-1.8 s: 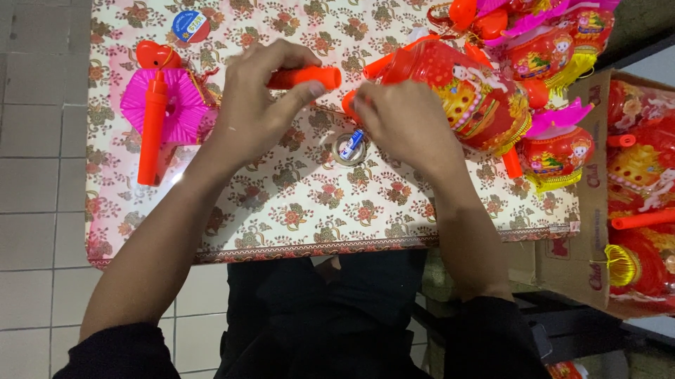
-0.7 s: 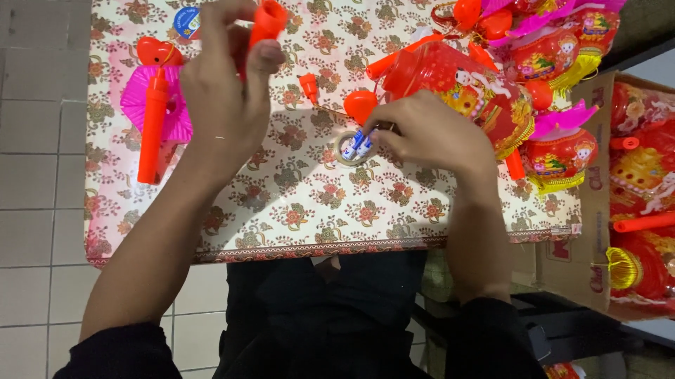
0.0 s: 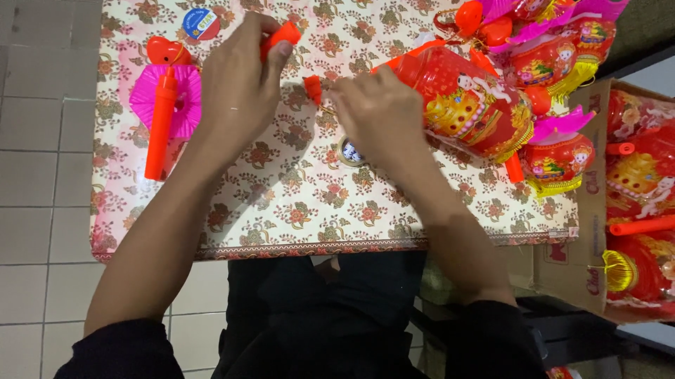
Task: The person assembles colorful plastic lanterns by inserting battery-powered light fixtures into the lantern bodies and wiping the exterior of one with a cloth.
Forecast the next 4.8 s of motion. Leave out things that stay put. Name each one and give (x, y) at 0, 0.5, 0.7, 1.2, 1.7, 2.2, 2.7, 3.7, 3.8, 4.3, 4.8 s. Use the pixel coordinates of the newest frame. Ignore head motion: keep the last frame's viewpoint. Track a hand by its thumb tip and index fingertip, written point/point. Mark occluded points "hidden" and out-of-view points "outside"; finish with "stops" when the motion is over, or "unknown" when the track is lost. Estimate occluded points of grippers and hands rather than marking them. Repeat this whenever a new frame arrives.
large red printed lantern with yellow tassel: (462, 102) (462, 102) (474, 90) (484, 88) (480, 96) (473, 97) (476, 113) (480, 109) (484, 112) (484, 120) (482, 113)
orange-red plastic handle tube: (269, 47) (260, 43) (270, 44) (275, 64) (292, 73) (299, 98) (305, 94) (320, 89) (324, 90) (316, 94) (321, 91)
left hand: (288, 37)/(276, 39) (262, 49)/(291, 34) (292, 53)/(301, 39) (296, 69)/(302, 59) (323, 81)/(320, 62) (330, 106)/(326, 90) (332, 112)/(317, 76) (334, 113)/(326, 83) (331, 98)/(328, 71) (319, 102)/(317, 89) (343, 103)/(339, 81)
right hand: (332, 94)/(337, 85) (316, 86)/(326, 74) (330, 74)/(331, 47) (331, 75)/(331, 55) (340, 79)/(345, 64) (349, 103)/(350, 83) (353, 105)/(359, 82) (373, 89)/(377, 96) (364, 92)/(369, 86) (358, 108)/(368, 99) (374, 96)/(376, 102)

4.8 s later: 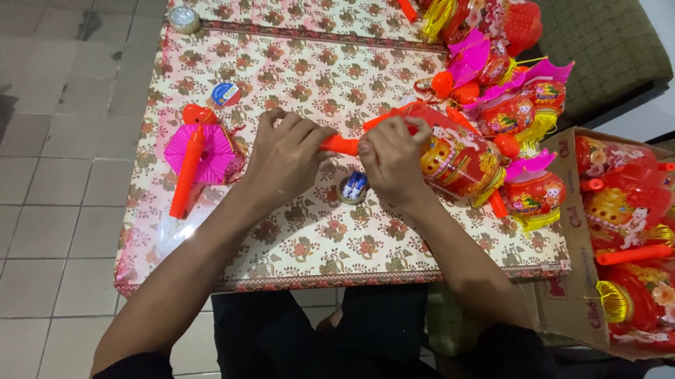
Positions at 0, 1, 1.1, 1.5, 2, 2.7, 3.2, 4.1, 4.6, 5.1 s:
large red printed lantern with yellow tassel: (454, 154) (463, 162) (462, 156) (456, 145) (398, 135) (378, 106) (390, 109) (383, 120) (366, 131) (362, 135)
orange-red plastic handle tube: (320, 140) (330, 143) (321, 138) (295, 126) (268, 100) (296, 118) (301, 129) (306, 136) (310, 129) (310, 125)
left hand: (338, 149)/(334, 132) (341, 156)/(338, 139) (334, 143)/(331, 130) (321, 135)/(304, 124) (268, 96)/(285, 107) (280, 102)/(299, 124) (294, 113)/(318, 110) (297, 100)/(321, 148) (313, 124)/(317, 106) (310, 108)/(313, 118)
right hand: (363, 142)/(365, 148) (362, 146)/(368, 145) (357, 144)/(363, 139) (380, 118)/(391, 97) (373, 141)/(395, 93) (356, 143)/(407, 77) (386, 151)/(449, 83) (441, 119)/(432, 70) (415, 104)/(362, 97) (408, 116)/(392, 101)

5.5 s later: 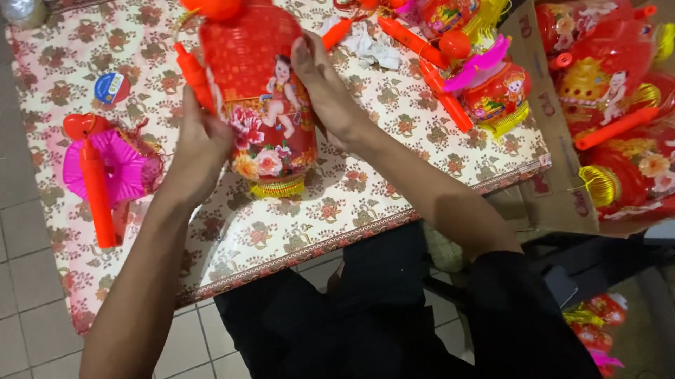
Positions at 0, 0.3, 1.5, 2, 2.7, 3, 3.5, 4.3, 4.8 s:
large red printed lantern with yellow tassel: (259, 95) (184, 77) (237, 83) (226, 87) (206, 81) (252, 86) (222, 97) (244, 94) (191, 81)
orange-red plastic handle tube: (200, 89) (105, 50) (182, 85) (167, 91) (127, 64) (189, 87) (145, 81) (171, 83) (118, 74)
crumpled white cloth: (364, 44) (384, 52) (279, 24) (265, 21) (246, 95) (298, 6) (245, 111) (293, 12) (239, 115)
left hand: (224, 119)/(214, 69) (120, 83)/(166, 45) (225, 107)/(175, 79) (233, 114)/(181, 60) (163, 104)/(190, 71) (207, 108)/(213, 61) (185, 125)/(189, 62) (197, 135)/(215, 73) (147, 95)/(164, 63)
right hand: (300, 54)/(287, 33) (306, 27)/(302, 30) (286, 84)/(264, 30) (261, 163)/(264, 18) (287, 183)/(236, 109) (289, 111)/(292, 7) (276, 183)/(222, 142) (284, 116)/(297, 7) (281, 200)/(224, 145)

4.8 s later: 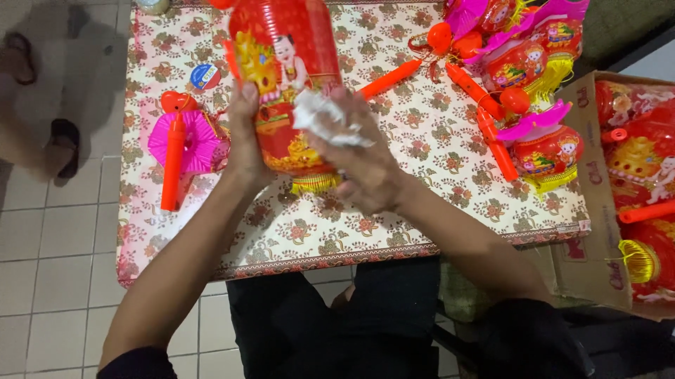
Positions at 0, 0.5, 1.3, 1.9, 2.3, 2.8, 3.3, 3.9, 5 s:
large red printed lantern with yellow tassel: (287, 82) (270, 74) (322, 100) (312, 101) (292, 75) (285, 69) (306, 74) (336, 91) (301, 86)
orange-red plastic handle tube: (233, 65) (209, 52) (260, 83) (247, 85) (220, 79) (217, 73) (250, 90) (285, 107) (246, 97)
crumpled white cloth: (325, 118) (334, 92) (375, 82) (368, 73) (358, 82) (347, 70) (347, 79) (404, 45) (344, 70)
left hand: (254, 86)/(266, 64) (243, 93)/(255, 62) (288, 119)/(292, 81) (279, 98)/(297, 95) (243, 82)/(280, 77) (258, 84)/(271, 78) (296, 97)/(293, 87) (306, 103)/(330, 94) (269, 96)/(280, 76)
right hand: (342, 198)/(305, 140) (335, 179)/(331, 107) (371, 173)/(364, 96) (349, 189)/(374, 79) (368, 138)/(350, 76) (349, 172)/(353, 77) (352, 178)/(341, 102) (364, 148)/(388, 61) (347, 172)/(335, 88)

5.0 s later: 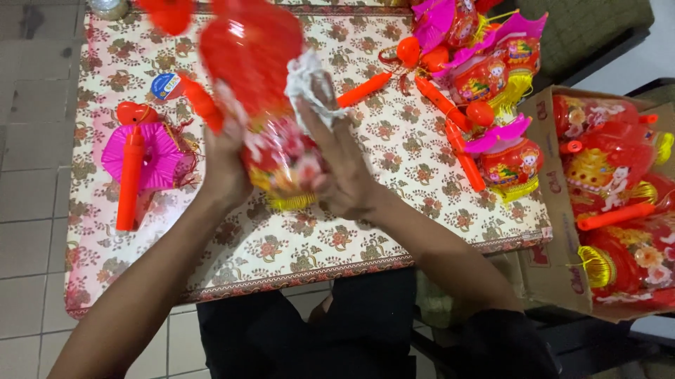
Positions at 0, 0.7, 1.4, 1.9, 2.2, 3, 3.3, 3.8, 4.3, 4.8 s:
large red printed lantern with yellow tassel: (267, 103) (286, 108) (289, 106) (262, 91) (310, 122) (283, 106) (215, 63) (219, 65) (310, 127) (258, 78)
orange-red plastic handle tube: (209, 114) (230, 122) (237, 123) (210, 114) (252, 140) (224, 122) (161, 93) (156, 90) (239, 131) (202, 112)
crumpled white cloth: (311, 88) (330, 71) (333, 63) (310, 91) (359, 45) (328, 52) (300, 103) (322, 115) (321, 91) (319, 56)
left hand: (233, 113)/(246, 92) (266, 143)/(265, 118) (292, 143)/(285, 117) (245, 128)/(251, 106) (302, 164)/(290, 124) (281, 132)/(267, 97) (187, 82)/(202, 65) (181, 86)/(204, 73) (279, 164)/(291, 98) (257, 114)/(252, 96)
right hand: (316, 192)/(302, 106) (328, 180)/(323, 87) (323, 164)/(320, 79) (304, 184)/(300, 103) (346, 126)/(357, 50) (323, 142)/(322, 76) (314, 139)/(305, 118) (313, 116)/(307, 96) (362, 114)/(335, 71) (310, 154)/(329, 69)

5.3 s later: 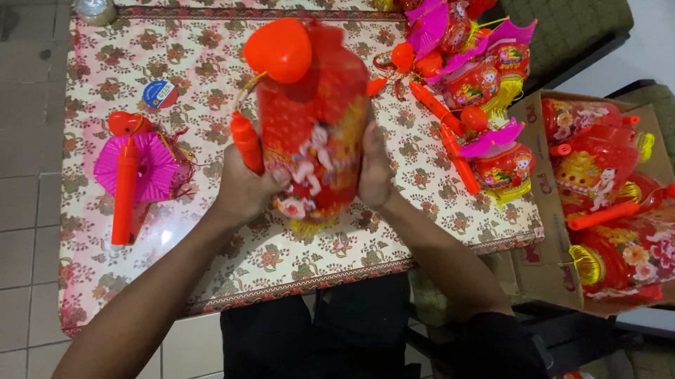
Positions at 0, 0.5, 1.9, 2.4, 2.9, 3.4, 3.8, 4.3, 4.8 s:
large red printed lantern with yellow tassel: (313, 126) (301, 113) (260, 87) (268, 90) (292, 83) (449, 154) outside outside outside
orange-red plastic handle tube: (249, 149) (242, 145) (207, 124) (209, 122) (252, 139) (383, 183) (647, 191) outside outside
crumpled white cloth: (349, 65) (365, 62) (334, 118) (335, 109) stops
left hand: (299, 173)/(301, 144) (303, 161)/(288, 140) (240, 137)/(238, 120) (232, 139)/(239, 130) (246, 126)/(271, 97) (406, 185)/(386, 136) outside/(646, 163) outside outside/(673, 160)
right hand: (370, 123)/(334, 79) (338, 163)/(358, 68) (332, 118)/(327, 101) (336, 138)/(324, 90) (337, 151)/(352, 81) (483, 237)/(504, 180) outside outside outside

